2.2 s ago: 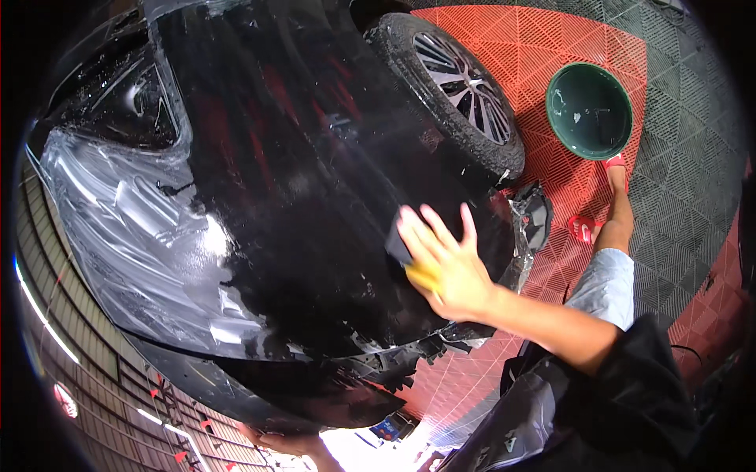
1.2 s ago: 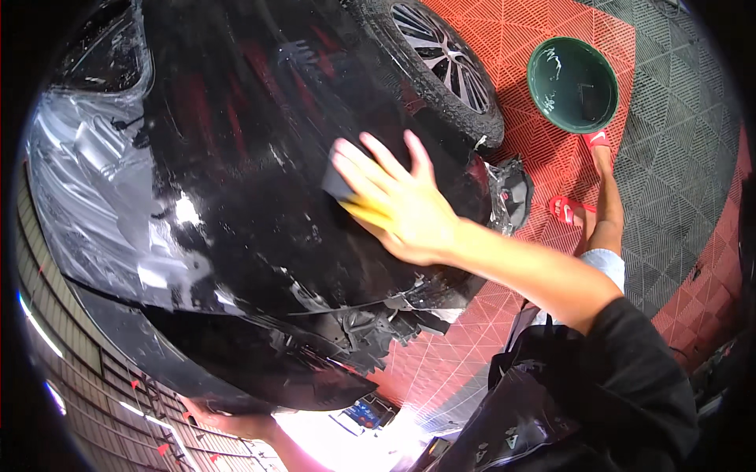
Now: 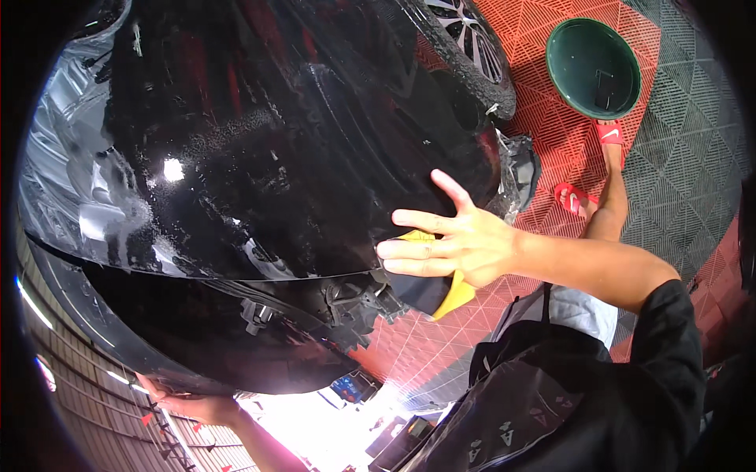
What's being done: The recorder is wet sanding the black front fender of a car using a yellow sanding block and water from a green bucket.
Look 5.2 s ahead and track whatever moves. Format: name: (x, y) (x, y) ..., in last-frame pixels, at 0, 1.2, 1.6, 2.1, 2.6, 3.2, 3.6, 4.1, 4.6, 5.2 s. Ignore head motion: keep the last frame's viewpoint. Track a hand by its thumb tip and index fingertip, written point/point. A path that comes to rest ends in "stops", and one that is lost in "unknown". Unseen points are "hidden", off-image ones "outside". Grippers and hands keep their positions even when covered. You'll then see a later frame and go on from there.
yellow sanding block with dark sandpaper: (425, 277) (441, 243) (427, 202) (400, 192) (402, 215) (364, 204) (313, 128) (326, 145) (317, 129) (241, 13)
left hand: (159, 403)/(139, 367) (162, 401)/(145, 376) (158, 404)/(145, 377) (160, 403)/(143, 373) (159, 404)/(140, 374) (176, 396)/(152, 396) (169, 398)/(149, 385) (170, 397)/(151, 384) (169, 400)/(152, 387) (205, 415)/(188, 396)
right hand: (445, 300)/(396, 262) (423, 249)/(403, 210) (422, 227)/(405, 172) (404, 222)/(384, 183) (388, 246)/(410, 176) (355, 225)/(375, 140) (324, 178)/(339, 84) (309, 168)/(331, 82) (294, 147)/(303, 68) (253, 31)/outside

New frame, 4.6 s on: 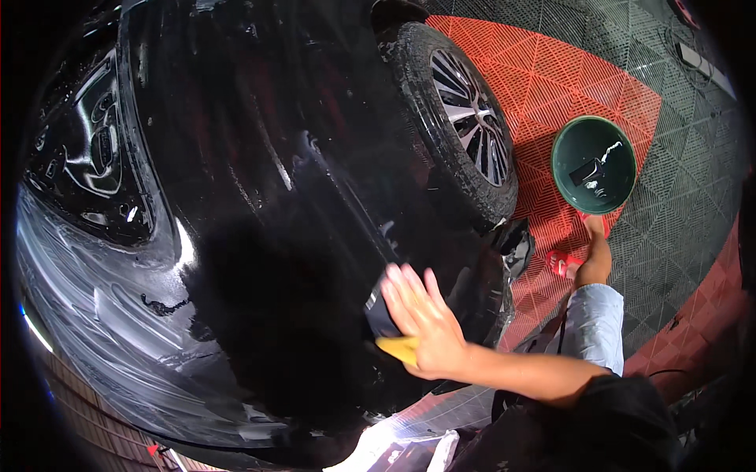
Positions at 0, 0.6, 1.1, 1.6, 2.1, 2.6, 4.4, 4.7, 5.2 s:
yellow sanding block with dark sandpaper: (392, 327) (296, 186) (585, 171) (595, 152) (573, 180) (386, 385) (181, 274) (291, 306) (520, 372)
left hand: outside/(235, 464) outside/(257, 461) outside (279, 464)/(252, 454) (289, 445)/(255, 439) (298, 440)/(265, 435) (307, 456)/(276, 443) (295, 456)/(266, 445) (498, 404)/(489, 386)
right hand: (371, 330)/(372, 266) (314, 213)/(298, 158) (578, 183)/(578, 191) (600, 157)/(599, 158) (576, 181)/(564, 165) (370, 368)/(337, 350) (188, 301)/(139, 220) (282, 325)/(273, 253) (521, 379)/(537, 382)

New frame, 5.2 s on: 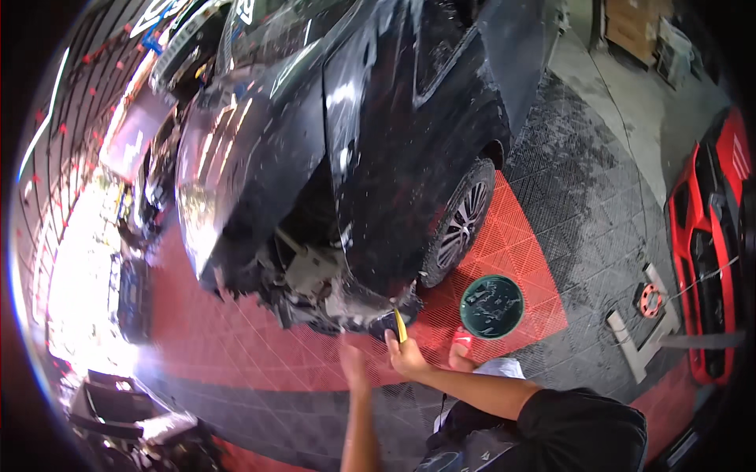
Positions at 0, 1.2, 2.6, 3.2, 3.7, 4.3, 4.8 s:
yellow sanding block with dark sandpaper: (393, 326) (524, 378) hidden (498, 332) (427, 215) (410, 40) (396, 54)
left hand: (359, 339)/(360, 326) (518, 381)/(518, 381) (527, 413)/(528, 417) (494, 324)/(485, 322) (418, 210)/(387, 211) (409, 43)/(385, 47) (393, 47)/(369, 60)
right hand: (393, 328)/(392, 348) (518, 312)/(521, 318) (402, 21)/outside (398, 74)/(366, 51) (385, 175)/(350, 157) (455, 41)/(449, 41) (462, 58)/(458, 61)

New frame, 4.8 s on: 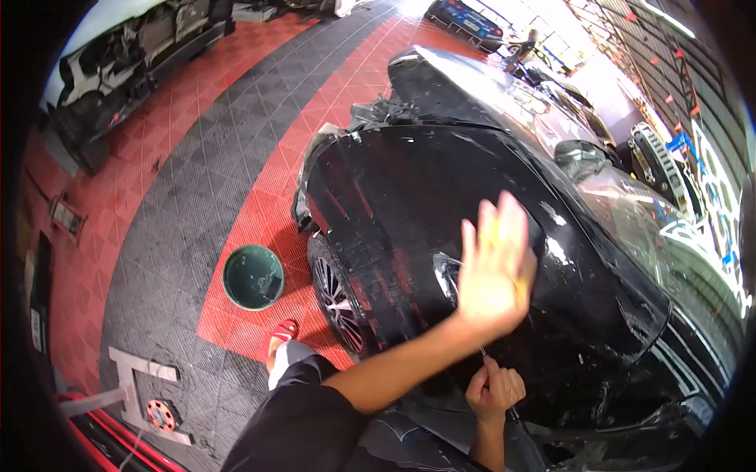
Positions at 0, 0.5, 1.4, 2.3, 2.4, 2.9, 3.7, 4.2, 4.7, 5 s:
yellow sanding block with dark sandpaper: (515, 254) (373, 160) (479, 210) (438, 172) (386, 152) (397, 169) (338, 137) (393, 172) (392, 189) (504, 260)
left hand: (528, 257)/(514, 210) (384, 141)/(358, 137) (472, 205)/(448, 167) (440, 164)/(419, 141) (416, 146)/(390, 126) (418, 162)/(384, 148) (361, 134)/(340, 137) (402, 167)/(372, 158) (401, 176)/(370, 163) (522, 278)/(507, 224)
right hand: (489, 367)/(488, 359) (480, 371)/(478, 362) (490, 370)/(490, 363) (487, 374)/(488, 365) (485, 373)/(485, 363) (483, 371)/(483, 362) (488, 370)/(488, 362) (498, 368)/(500, 367) (495, 378)/(496, 374) (485, 375)/(488, 366)

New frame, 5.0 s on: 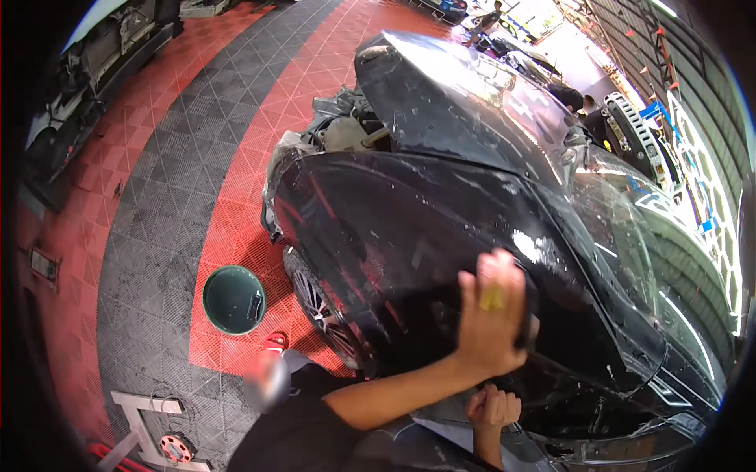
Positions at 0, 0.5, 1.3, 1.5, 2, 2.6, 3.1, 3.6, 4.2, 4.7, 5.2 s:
yellow sanding block with dark sandpaper: (508, 301) (545, 327) (523, 281) (489, 255) (496, 276) (405, 226) (436, 237) (495, 297) (386, 254) (384, 244) (402, 226)
left hand: (525, 316)/(513, 266) (538, 336)/(552, 287) (536, 307)/(540, 256) (503, 274)/(502, 222) (491, 293)/(514, 230) (410, 235)/(433, 199) (435, 246)/(464, 207) (480, 292)/(525, 275) (391, 262)/(433, 261) (376, 257)/(428, 249) (399, 242)/(455, 237)
right hand: (486, 391)/(489, 383) (474, 393)/(475, 388) (467, 393)/(468, 386) (468, 394)/(468, 387) (475, 394)/(475, 387) (478, 396)/(479, 390) (475, 395)/(478, 391) (471, 389)/(478, 386) (463, 388)/(472, 388) (398, 412)/(407, 412) (292, 425)/(297, 425)

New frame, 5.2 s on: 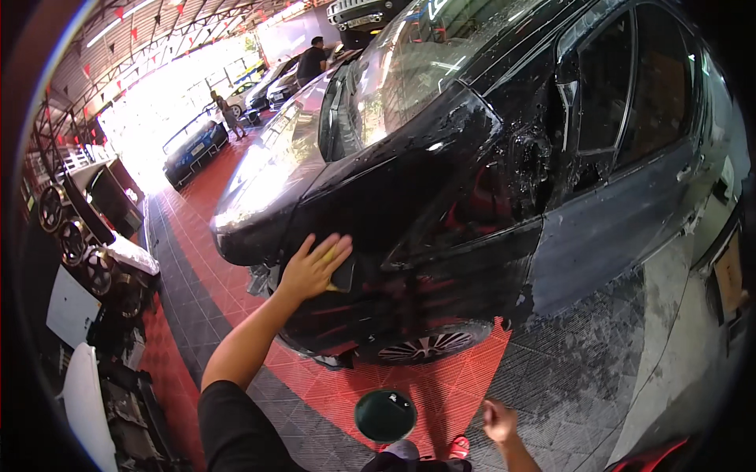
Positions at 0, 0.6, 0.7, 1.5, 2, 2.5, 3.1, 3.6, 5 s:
yellow sanding block with dark sandpaper: (338, 269) (375, 249) (411, 208) (383, 238) (421, 193) (426, 214) (402, 236) (443, 199) (339, 350)
left hand: (350, 274)/(356, 236) (381, 252)/(391, 218) (400, 207)/(420, 175) (395, 248)/(402, 208) (424, 206)/(434, 160) (428, 227)/(450, 189) (411, 243)/(426, 210) (445, 206)/(464, 171) (298, 335)/(304, 336)
right hand: (486, 406)/(487, 401) (361, 408)/(364, 404) (355, 398)/(357, 393) (389, 396)/(392, 393) (397, 401)/(399, 398) (406, 402)/(409, 399) (393, 391)/(397, 388) (382, 386)/(387, 384) (322, 345)/(333, 336)

